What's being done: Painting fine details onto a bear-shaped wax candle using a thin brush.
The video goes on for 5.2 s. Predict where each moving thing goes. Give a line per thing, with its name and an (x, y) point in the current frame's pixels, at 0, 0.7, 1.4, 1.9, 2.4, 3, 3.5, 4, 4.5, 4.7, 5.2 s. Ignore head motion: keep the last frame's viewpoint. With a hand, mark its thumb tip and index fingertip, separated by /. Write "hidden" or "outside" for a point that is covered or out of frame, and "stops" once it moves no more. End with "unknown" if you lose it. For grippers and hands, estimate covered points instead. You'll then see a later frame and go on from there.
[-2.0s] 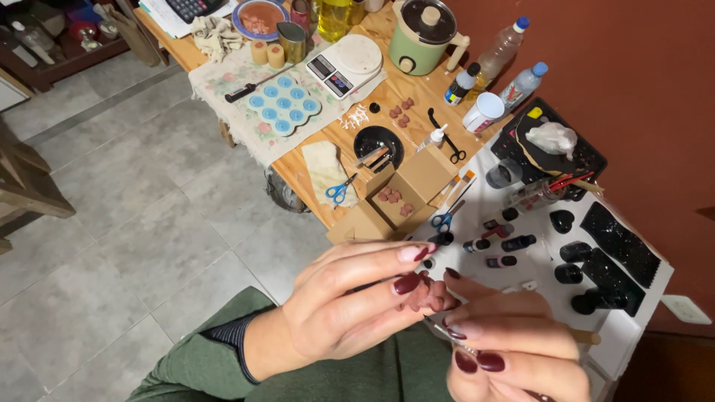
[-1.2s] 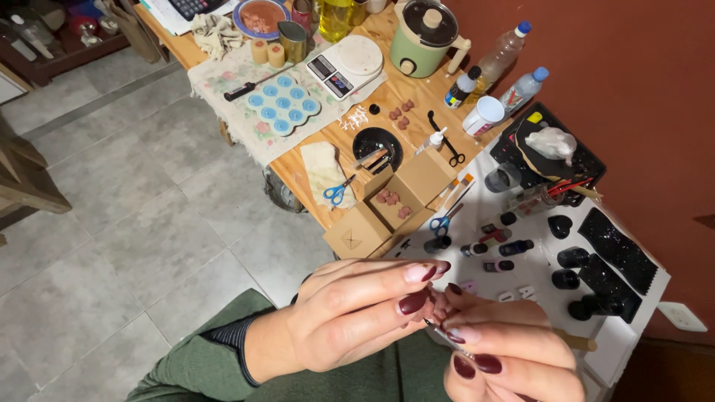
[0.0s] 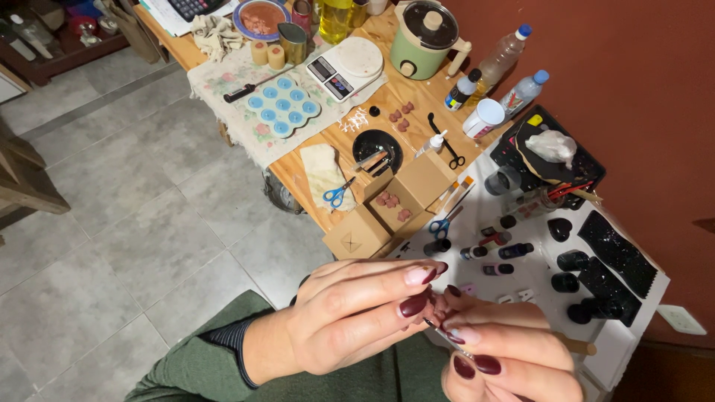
pink bear-shaped wax candle: (431, 307) (431, 308) (431, 306) (431, 308) (412, 292) (406, 290) (408, 290) stops
thin dark-handled paintbrush: (503, 377) (501, 378) (500, 378) (536, 370) (584, 292) (580, 290) (575, 290) (572, 291) (571, 293) stops
left hand: (437, 318)/(412, 302) (437, 318)/(413, 301) (437, 316)/(412, 302) (434, 320)/(417, 284) (408, 337)/(421, 256) (403, 333)/(420, 251) (406, 333)/(424, 251) (406, 333)/(425, 252) stops
right hand: (448, 352)/(494, 354) (446, 352)/(494, 354) (450, 355)/(496, 359) (481, 347)/(517, 346) (519, 293)/(507, 282) (492, 283)/(483, 269) (490, 279)/(484, 274) (488, 277)/(483, 273) (490, 287)/(485, 275) (491, 289)/(485, 279) (492, 300)/(494, 287)

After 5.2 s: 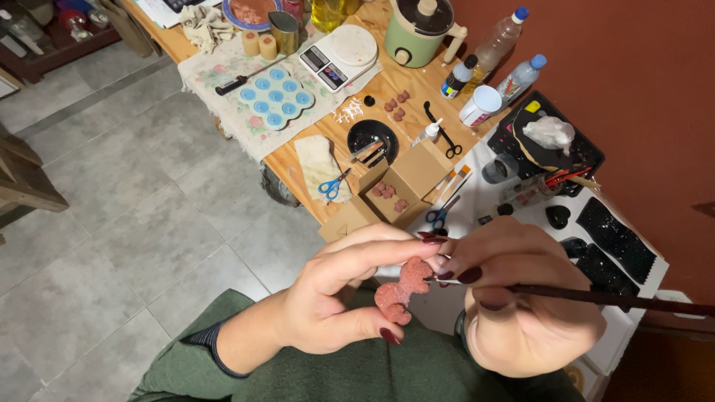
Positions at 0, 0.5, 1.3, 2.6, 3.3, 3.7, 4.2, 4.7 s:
pink bear-shaped wax candle: (403, 289) (394, 282) (383, 256) (385, 260) (457, 297) (443, 315) stops
thin dark-handled paintbrush: (567, 294) (673, 293) (470, 269) (488, 277) (655, 284) (640, 307) (635, 306) (628, 308)
left hand: (401, 334)/(420, 250) (388, 318)/(407, 245) (384, 280)/(385, 237) (385, 283)/(387, 238) (447, 336)/(469, 261) (437, 354)/(450, 277) (439, 357)/(454, 281) (441, 360)/(454, 282)
right hand: (486, 298)/(490, 282) (582, 275)/(622, 269) (447, 263)/(448, 258) (460, 269)/(460, 265) (608, 303)/(613, 289) (542, 308)/(547, 302) (541, 315)/(549, 316) (536, 315)/(543, 315)

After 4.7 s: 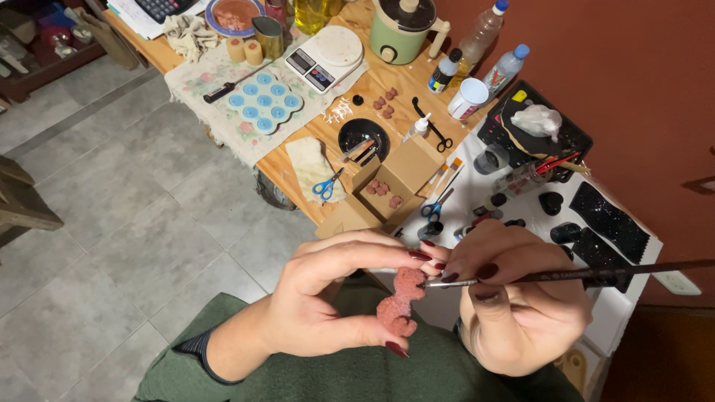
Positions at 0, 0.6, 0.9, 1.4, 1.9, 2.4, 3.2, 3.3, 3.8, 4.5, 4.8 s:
right hand: (484, 289)/(494, 289) (481, 284)/(484, 284) (483, 285)/(485, 284) (481, 285)/(493, 283) (484, 286)/(492, 276) (484, 290)/(502, 282) (485, 290)/(511, 283) (486, 292)/(513, 282) (485, 289)/(491, 280) (486, 292)/(494, 284) (490, 294)/(503, 281)

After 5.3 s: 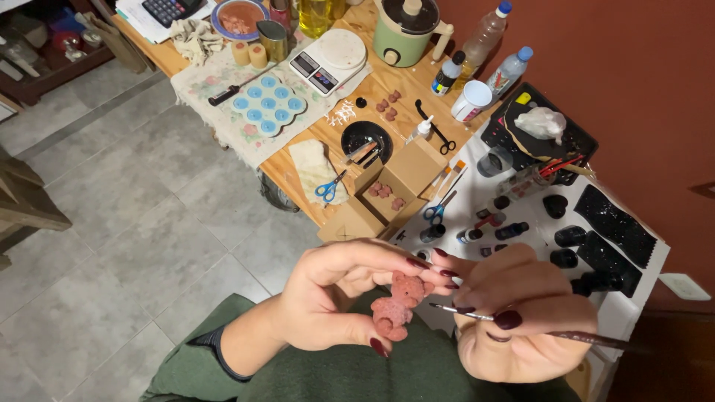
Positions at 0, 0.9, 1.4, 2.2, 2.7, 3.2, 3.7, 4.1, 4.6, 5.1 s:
pink bear-shaped wax candle: (399, 304) (392, 306) (389, 299) (388, 300) (389, 300) (388, 300) (380, 300) (396, 304) (404, 307) (403, 307)
thin dark-handled paintbrush: (553, 332) (557, 325) (550, 313) (547, 317) (547, 317) (546, 317) (566, 329) (548, 331) (519, 359) (508, 355)
left hand: (386, 343)/(406, 272) (370, 339)/(421, 266) (365, 324)/(420, 259) (364, 327)/(416, 264) (366, 328)/(418, 263) (364, 327)/(412, 266) (364, 341)/(389, 262) (396, 325)/(377, 280) (404, 326)/(377, 295) (404, 327)/(378, 296)
right hand: (484, 324)/(510, 308) (491, 321)/(502, 306) (476, 309)/(486, 299) (474, 314)/(482, 301) (473, 314)/(483, 300) (475, 312)/(487, 299) (496, 297)/(538, 292) (479, 324)/(503, 307) (474, 342)/(500, 328) (461, 346)/(485, 328)

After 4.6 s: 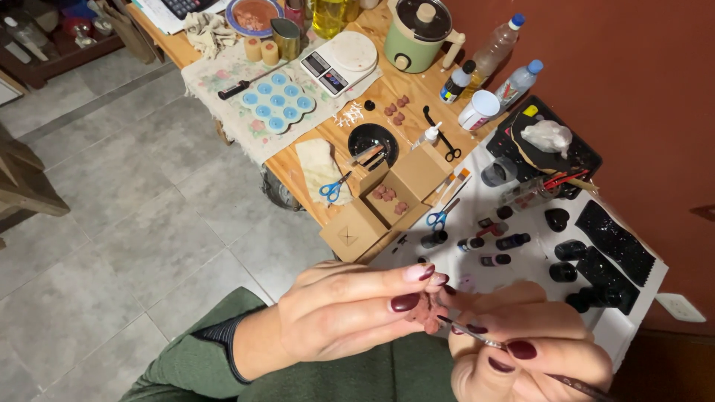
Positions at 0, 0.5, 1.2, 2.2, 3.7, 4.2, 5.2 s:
thin dark-handled paintbrush: (542, 371) (531, 366) (526, 360) stops
right hand: (497, 351)/(521, 338) (483, 354)/(507, 337) stops

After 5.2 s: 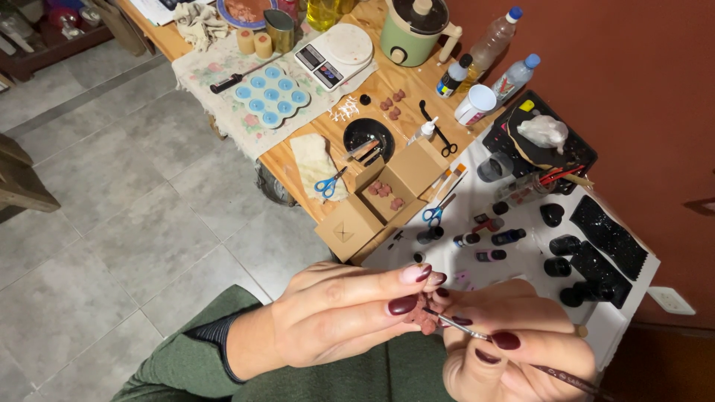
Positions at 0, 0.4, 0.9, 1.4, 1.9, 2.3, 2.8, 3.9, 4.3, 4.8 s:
thin dark-handled paintbrush: (530, 364) (529, 363) (528, 361) (531, 364) (531, 365) (533, 367) (531, 367) (555, 371) (562, 370) (610, 245)
left hand: (421, 329)/(403, 300) (422, 328)/(401, 299) (420, 326)/(403, 300) (422, 328)/(403, 302) (422, 327)/(403, 302) (424, 331)/(401, 302) (422, 329)/(403, 302) (418, 330)/(400, 292) (413, 338)/(395, 284) (400, 332)/(412, 257)
right hand: (482, 352)/(505, 334) (484, 354)/(507, 335) (481, 352)/(506, 334) (484, 355)/(507, 336) (484, 354)/(508, 336) (483, 355)/(506, 336) (483, 355)/(506, 336) (468, 321)/(541, 336) (487, 319)/(549, 336) (566, 283)/(513, 270)

